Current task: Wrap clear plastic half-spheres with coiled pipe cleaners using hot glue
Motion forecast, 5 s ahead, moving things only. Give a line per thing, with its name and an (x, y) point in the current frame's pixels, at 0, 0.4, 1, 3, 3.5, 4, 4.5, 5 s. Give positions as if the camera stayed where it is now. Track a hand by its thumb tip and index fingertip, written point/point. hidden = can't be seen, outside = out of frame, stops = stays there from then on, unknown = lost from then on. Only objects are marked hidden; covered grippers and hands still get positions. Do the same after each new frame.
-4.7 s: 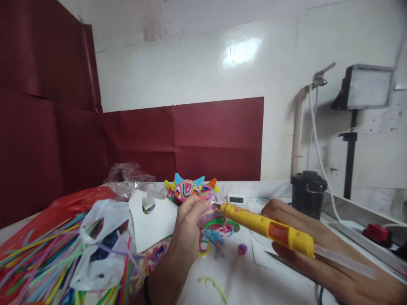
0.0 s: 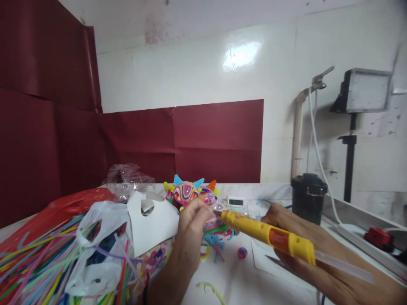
yellow hot glue gun: (270, 235) hidden hidden (285, 246) (280, 284) outside outside outside
half-sphere wrapped in pink and green pipe cleaners: (213, 223) (213, 224) (213, 224) (208, 214) (204, 212) (212, 216) (240, 238) (241, 239)
left hand: (211, 208)/(207, 217) (209, 208)/(205, 218) (210, 208)/(206, 217) (200, 204)/(196, 213) (197, 200)/(190, 208) (207, 205)/(199, 215) (232, 226)/(226, 231) (234, 226)/(228, 233)

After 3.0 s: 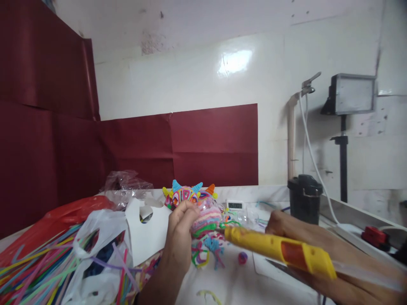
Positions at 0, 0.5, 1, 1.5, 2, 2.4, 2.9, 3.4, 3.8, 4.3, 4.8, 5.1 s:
yellow hot glue gun: (280, 249) (278, 289) outside outside stops
half-sphere wrapped in pink and green pipe cleaners: (206, 219) (201, 218) (210, 221) (238, 243) (239, 244) (238, 244) (238, 243) (239, 246) (231, 242) (224, 238) (234, 225) (242, 221)
left hand: (198, 209)/(194, 219) (194, 206)/(188, 214) (204, 211)/(197, 220) (230, 231)/(224, 237) (232, 231)/(226, 238) (233, 229)/(226, 237) (234, 233)/(223, 237) (233, 237)/(223, 238) (227, 234)/(219, 236) (222, 228)/(213, 233) (209, 209)/(210, 205) (225, 204)/(224, 204)

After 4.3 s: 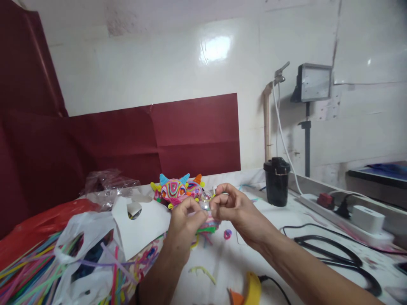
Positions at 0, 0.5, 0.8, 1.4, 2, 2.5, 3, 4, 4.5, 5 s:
half-sphere wrapped in pink and green pipe cleaners: (207, 220) (215, 208) (222, 204) (225, 209) (226, 214) (219, 231) (217, 238) (215, 241) (212, 239) (205, 235)
left hand: (205, 212)/(197, 218) (193, 198)/(194, 194) (207, 191)/(207, 191) (215, 200)/(211, 204) (225, 205)/(215, 211) (219, 217)/(211, 225) (219, 226)/(214, 230) (215, 229)/(207, 234) (212, 229)/(204, 233) unknown
right hand: (213, 215)/(218, 194) (233, 201)/(232, 180) (240, 194)/(237, 175) (240, 200)/(235, 181) (239, 207)/(232, 185) (224, 219)/(221, 201) (221, 226)/(220, 206) (221, 232)/(214, 211) (222, 222)/(216, 208) (224, 207)/(223, 207)

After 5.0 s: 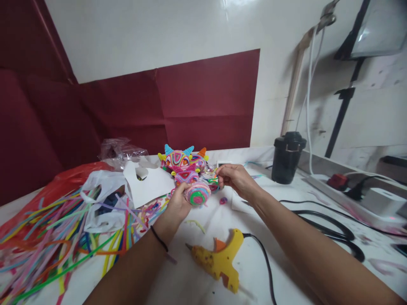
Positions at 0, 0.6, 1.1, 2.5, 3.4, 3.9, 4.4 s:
half-sphere wrapped in pink and green pipe cleaners: (199, 197) (194, 195) (193, 196) (201, 200) (199, 194) (203, 191) (205, 184)
right hand: (219, 175)/(218, 175) (214, 182)/(216, 184) (218, 183)/(220, 187) (214, 186)/(214, 187) (210, 193)/(207, 187) (213, 190)/(209, 186) (215, 183)/(212, 180)

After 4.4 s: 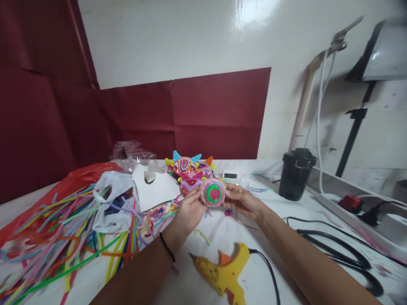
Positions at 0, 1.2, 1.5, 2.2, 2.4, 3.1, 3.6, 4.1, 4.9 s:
half-sphere wrapped in pink and green pipe cleaners: (213, 193) (208, 192) (222, 210) (221, 224) stops
small pink and purple pipe cleaner coil: (228, 212) (228, 212) (228, 212) (228, 212) (228, 212) (221, 206) (216, 202) stops
left hand: (204, 190)/(205, 178) (216, 202)/(207, 187) (230, 226)/(222, 202) (214, 211)/(215, 202) (212, 217)/(214, 210) (229, 211)/(232, 216) (208, 203)/(211, 207) (200, 223)/(202, 219) (192, 205)/(196, 209)
right hand: (224, 193)/(220, 190) (223, 179)/(227, 183) (237, 177)/(240, 177) (250, 171)/(253, 171) (251, 171)/(254, 171) (257, 172)/(258, 171) (249, 177)/(251, 177) (237, 179)/(241, 185) (230, 194)/(226, 197)

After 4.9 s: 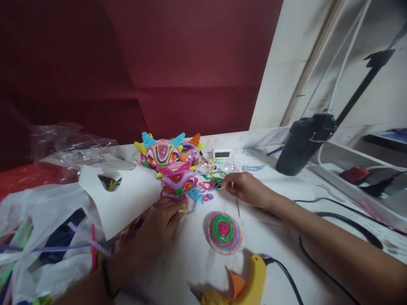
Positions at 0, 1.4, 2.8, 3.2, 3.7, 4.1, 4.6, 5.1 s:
pink pipe cleaner: (209, 185) (210, 170) (207, 173) (207, 172) (211, 173) (213, 175) (211, 189) (213, 189)
left hand: (182, 213)/(188, 216) (207, 174)/(203, 171) (204, 173)/(200, 170) (197, 170)/(195, 168) (205, 172)/(200, 169) (209, 173)/(210, 166) (210, 175)/(211, 173) (211, 176)/(210, 179)
right hand: (228, 188)/(223, 192) (217, 167)/(219, 171) (216, 177)/(214, 180) (221, 174)/(224, 178) (220, 178)/(216, 174) (212, 177)/(215, 182) (211, 177)/(215, 176) (215, 171)/(217, 177)

